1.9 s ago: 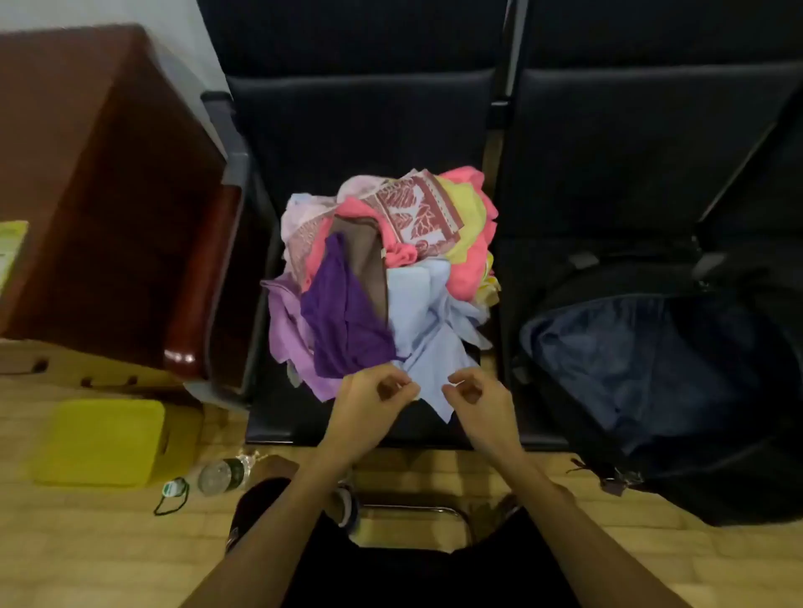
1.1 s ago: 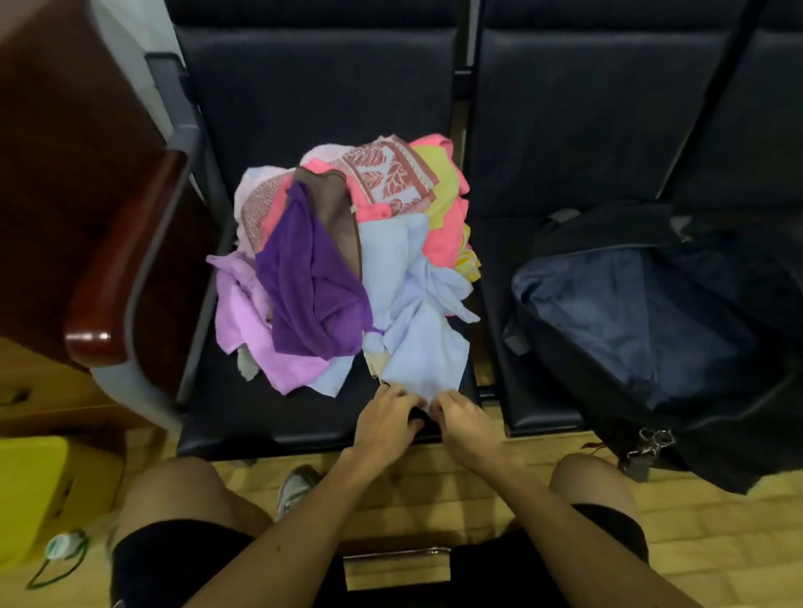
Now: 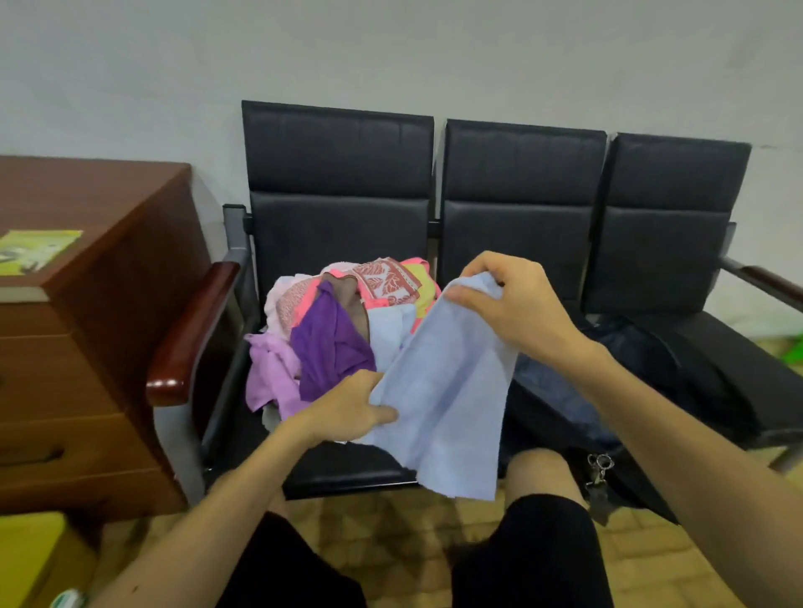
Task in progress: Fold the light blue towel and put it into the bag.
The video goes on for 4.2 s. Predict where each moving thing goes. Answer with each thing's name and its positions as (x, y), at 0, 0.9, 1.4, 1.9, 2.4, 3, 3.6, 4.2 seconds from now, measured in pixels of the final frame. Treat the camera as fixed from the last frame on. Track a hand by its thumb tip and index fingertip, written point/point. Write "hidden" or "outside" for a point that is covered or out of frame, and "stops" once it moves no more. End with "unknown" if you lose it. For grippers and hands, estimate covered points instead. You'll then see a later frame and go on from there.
light blue towel: (449, 382) (407, 426) (410, 438) (410, 435) (396, 414) (415, 404) (408, 414) (436, 233)
left hand: (399, 411)/(401, 403) (340, 370)/(348, 378) (410, 390)/(414, 412) (414, 391)/(418, 388) (396, 333)/(397, 354) (370, 330)/(407, 351) (390, 376)/(397, 379) (401, 234)/(429, 206)
right hand: (448, 285)/(459, 286) (463, 360)/(465, 374) (421, 384)/(424, 396) (423, 366)/(407, 384) (414, 406)/(399, 379) (425, 342)/(405, 346) (432, 375)/(421, 377) (483, 238)/(470, 221)

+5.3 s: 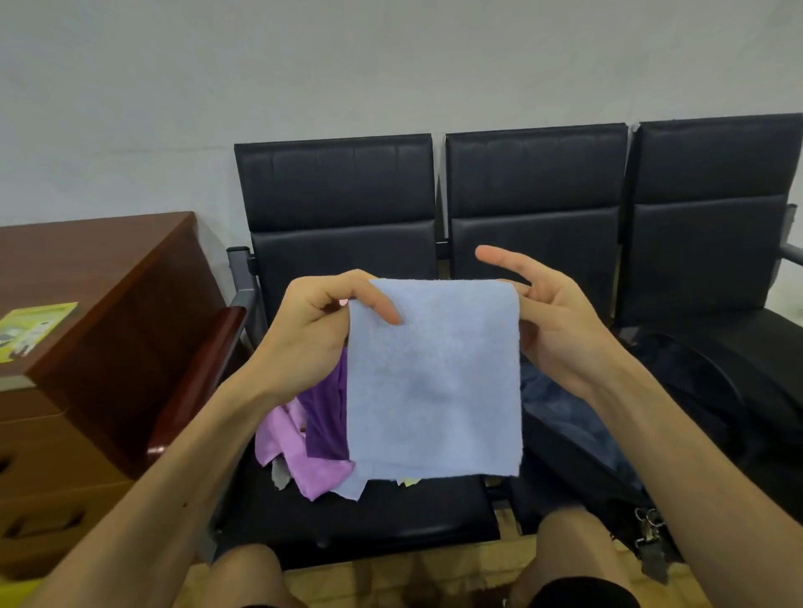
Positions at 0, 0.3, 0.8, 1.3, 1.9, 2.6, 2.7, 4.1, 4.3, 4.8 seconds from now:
light blue towel: (434, 379) (446, 369) (442, 397) (430, 465) (438, 404) (451, 450) (463, 473) (603, 458) (600, 461) (601, 447)
left hand: (370, 303)/(396, 323) (381, 312)/(403, 326) (371, 332)/(410, 329) (404, 429)/(414, 424) (388, 382)/(398, 365) (427, 412)/(432, 411) (455, 466)/(443, 435) (585, 443)/(584, 439) (583, 444)/(581, 437) (590, 432)/(589, 422)
right hand: (487, 294)/(475, 251) (540, 277)/(459, 307) (460, 365)/(445, 355) (441, 434)/(430, 440) (494, 378)/(477, 382) (475, 453)/(485, 415) (485, 476)/(494, 439) (623, 444)/(622, 443) (619, 451)/(620, 445) (606, 437)/(613, 416)

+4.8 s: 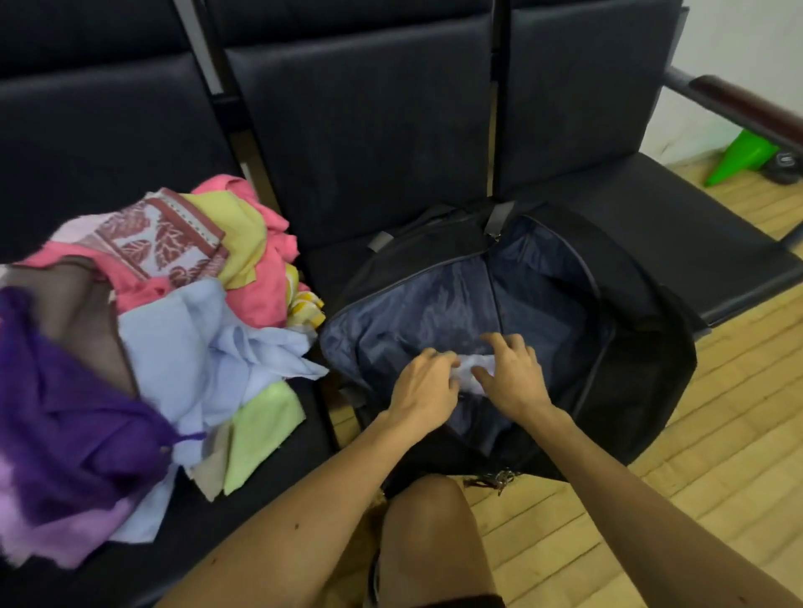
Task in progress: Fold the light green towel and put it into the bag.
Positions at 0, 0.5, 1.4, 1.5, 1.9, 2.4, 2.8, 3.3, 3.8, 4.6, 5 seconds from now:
light green towel: (261, 430) (261, 430) (258, 430) (251, 432) (199, 549) (161, 586) (155, 593) outside (102, 583) outside outside
left hand: (454, 370)/(455, 353) (248, 492)/(243, 498) (224, 492)/(234, 494) (224, 482)/(231, 494) (131, 447)/(126, 481) outside outside outside outside (47, 548)/(80, 558) outside/(68, 593)
right hand: (475, 365)/(484, 335) (277, 487)/(269, 478) (252, 497)/(258, 470) (248, 487)/(257, 460) (159, 453)/(183, 465) outside outside/(13, 513) outside (149, 458)/(174, 488) outside/(66, 571) outside/(66, 525)

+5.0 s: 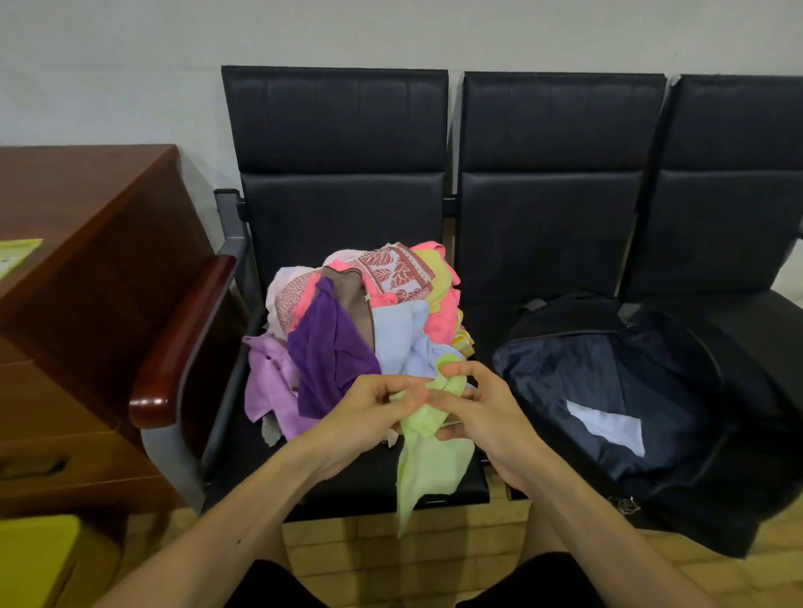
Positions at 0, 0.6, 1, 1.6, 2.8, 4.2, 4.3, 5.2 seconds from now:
light green towel: (429, 449) (410, 454) (440, 448) (434, 468) (432, 451) (461, 488) (459, 481) (459, 503)
left hand: (437, 388)/(443, 396) (418, 399)/(428, 395) (401, 417)/(405, 414) (397, 355)/(394, 368) (394, 429)/(411, 400) (412, 421)/(416, 403) (412, 418)/(423, 386) (428, 493)/(432, 470)
right hand: (422, 395)/(436, 371) (438, 437)/(447, 441) (449, 428)/(463, 393) (442, 447)/(425, 427) (462, 415)/(449, 401) (482, 470)/(449, 458) (475, 474)/(458, 457) (480, 500)/(477, 473)

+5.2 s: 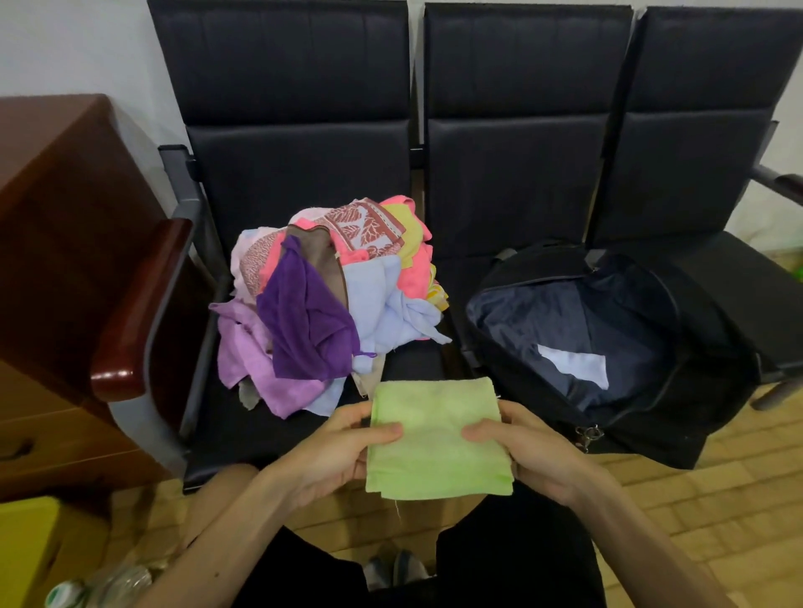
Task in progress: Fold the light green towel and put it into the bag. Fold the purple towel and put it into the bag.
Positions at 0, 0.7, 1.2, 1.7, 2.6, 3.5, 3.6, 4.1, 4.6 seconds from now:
light green towel: (437, 439) (439, 440) (487, 433) (572, 359) stops
purple towel: (305, 318) (305, 318) (305, 318) (305, 318) (305, 318) (304, 306) (303, 308) (313, 304) (323, 220)
left hand: (406, 433)/(410, 412) (380, 434)/(403, 420) (447, 395)/(462, 408) (555, 366)/(564, 345) (551, 349)/(553, 340) (306, 357)/(297, 335) (306, 346)/(296, 333) (315, 298)/(304, 294) (280, 133)/(284, 141)
right hand: (457, 434)/(453, 411) (490, 426)/(471, 424) (550, 418)/(515, 402) (596, 361)/(603, 343) (588, 358)/(610, 340) (341, 338)/(349, 320) (345, 334)/(347, 328) (326, 286)/(331, 285) (326, 62)/(320, 59)

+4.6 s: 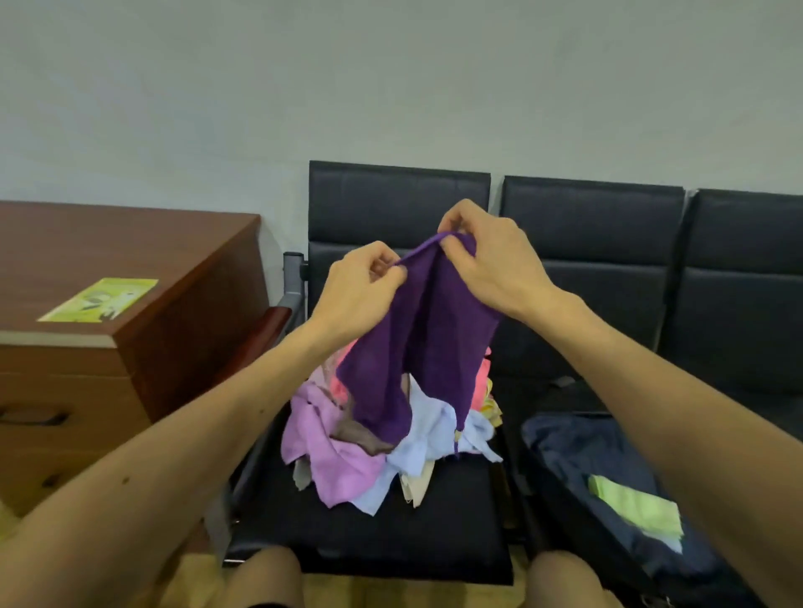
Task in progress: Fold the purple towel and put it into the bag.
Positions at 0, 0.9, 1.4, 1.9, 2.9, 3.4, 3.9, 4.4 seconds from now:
purple towel: (418, 332) (440, 481) (423, 562) (421, 528) (421, 537) (436, 532) (444, 508) (418, 557)
left hand: (400, 270)/(401, 275) (325, 419)/(336, 424) (333, 501)/(342, 512) (354, 481)/(363, 495) (424, 501)/(431, 489) (442, 460)/(435, 492) (429, 474)/(422, 488) (429, 481)/(432, 473)
right hand: (445, 235)/(440, 232) (519, 435)/(534, 456) (513, 488)/(542, 523) (481, 482)/(485, 515) (441, 478)/(426, 494) (453, 493)/(434, 496) (468, 462)/(483, 471) (439, 575)/(418, 548)

